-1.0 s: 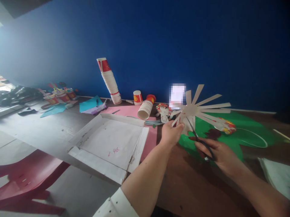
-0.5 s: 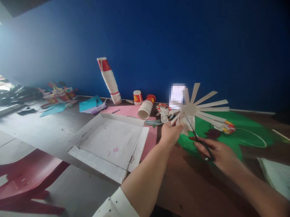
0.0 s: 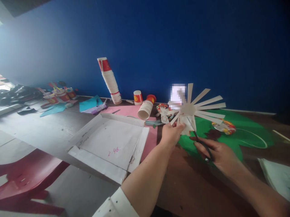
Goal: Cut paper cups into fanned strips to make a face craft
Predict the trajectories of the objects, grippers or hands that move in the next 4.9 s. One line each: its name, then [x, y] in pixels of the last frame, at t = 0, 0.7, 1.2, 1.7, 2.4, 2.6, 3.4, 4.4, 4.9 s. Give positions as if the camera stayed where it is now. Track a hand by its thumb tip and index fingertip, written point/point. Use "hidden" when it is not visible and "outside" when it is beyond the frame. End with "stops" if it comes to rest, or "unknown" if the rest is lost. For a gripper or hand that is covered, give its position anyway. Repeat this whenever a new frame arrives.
white paper cup cut into fanned strips: [188, 110] [184, 112] [182, 114] [181, 116] [180, 116] [180, 116] stops
left hand: [184, 124]/[182, 127] [186, 126]/[186, 128] [191, 127]/[190, 128] [190, 128]/[192, 130] [191, 127]/[191, 128] [192, 127]/[190, 130] [187, 125]/[187, 125] [184, 124]/[184, 122] unknown
right hand: [193, 142]/[189, 142] [195, 141]/[190, 141] [195, 141]/[192, 143] [196, 141]/[195, 147] [196, 142]/[193, 142] [196, 141]/[193, 142] [194, 142]/[191, 144] [192, 145]/[195, 151] [192, 145]/[194, 150]

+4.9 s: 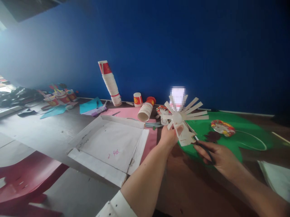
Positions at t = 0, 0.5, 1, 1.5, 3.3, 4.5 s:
right hand: [192, 147]/[193, 152] [191, 147]/[189, 148] [190, 149]/[195, 156] [190, 149]/[194, 154] [190, 149]/[191, 153] [189, 149]/[191, 155]

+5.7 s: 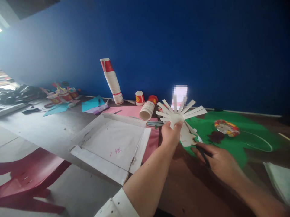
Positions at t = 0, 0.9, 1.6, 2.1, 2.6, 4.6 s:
black-handled scissors: [199, 148] [202, 151] [203, 144] [203, 146] [203, 147] [211, 138]
left hand: [182, 120]/[181, 122] [184, 123]/[184, 126] [184, 122]/[185, 127] [184, 123]/[183, 128] [184, 123]/[182, 128] [186, 125]/[184, 128]
right hand: [191, 149]/[190, 149] [191, 149]/[194, 155] [196, 144]/[195, 147] [193, 146]/[195, 150] [192, 148]/[196, 156] [203, 135]/[201, 137]

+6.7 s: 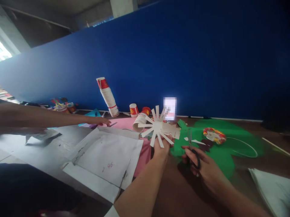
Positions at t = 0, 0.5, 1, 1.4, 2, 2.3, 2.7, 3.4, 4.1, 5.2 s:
white paper cup cut into fanned strips: [159, 127] [157, 126] [157, 122] [163, 117] [171, 118] [174, 118] [177, 119] [179, 119] stops
black-handled scissors: [192, 151] [192, 152] [188, 154] stops
left hand: [173, 133]/[172, 138] [171, 131]/[171, 136] [169, 132]/[167, 133] [167, 131]/[168, 130] [170, 133]/[172, 134] [171, 135]/[174, 135] [172, 135]/[175, 135] [173, 135]/[175, 136] stops
right hand: [185, 148]/[183, 149] [185, 150]/[183, 149] [182, 157]/[180, 157] [182, 160]/[178, 160] [182, 160]/[181, 167] [183, 158]/[179, 162] [182, 158]/[178, 159] [183, 158]/[182, 165] [183, 157]/[181, 163] [183, 158]/[178, 158]

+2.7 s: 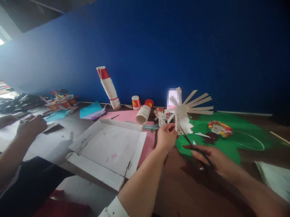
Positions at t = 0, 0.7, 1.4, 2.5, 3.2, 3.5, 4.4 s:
right hand: [188, 150]/[182, 151] [189, 150]/[187, 157] [189, 149]/[185, 155] [190, 150]/[182, 151] [188, 151]/[182, 149] [187, 150]/[183, 148] [188, 145]/[183, 146]

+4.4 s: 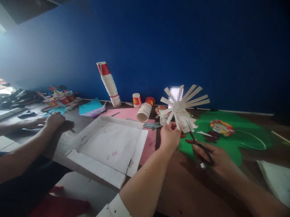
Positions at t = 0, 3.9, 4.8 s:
white paper cup cut into fanned strips: [180, 108] [173, 116] [174, 116]
left hand: [181, 124]/[181, 126] [184, 126]/[182, 128] [185, 130]/[182, 127]
right hand: [191, 144]/[185, 145] [194, 142]/[188, 139] [191, 144]/[186, 146]

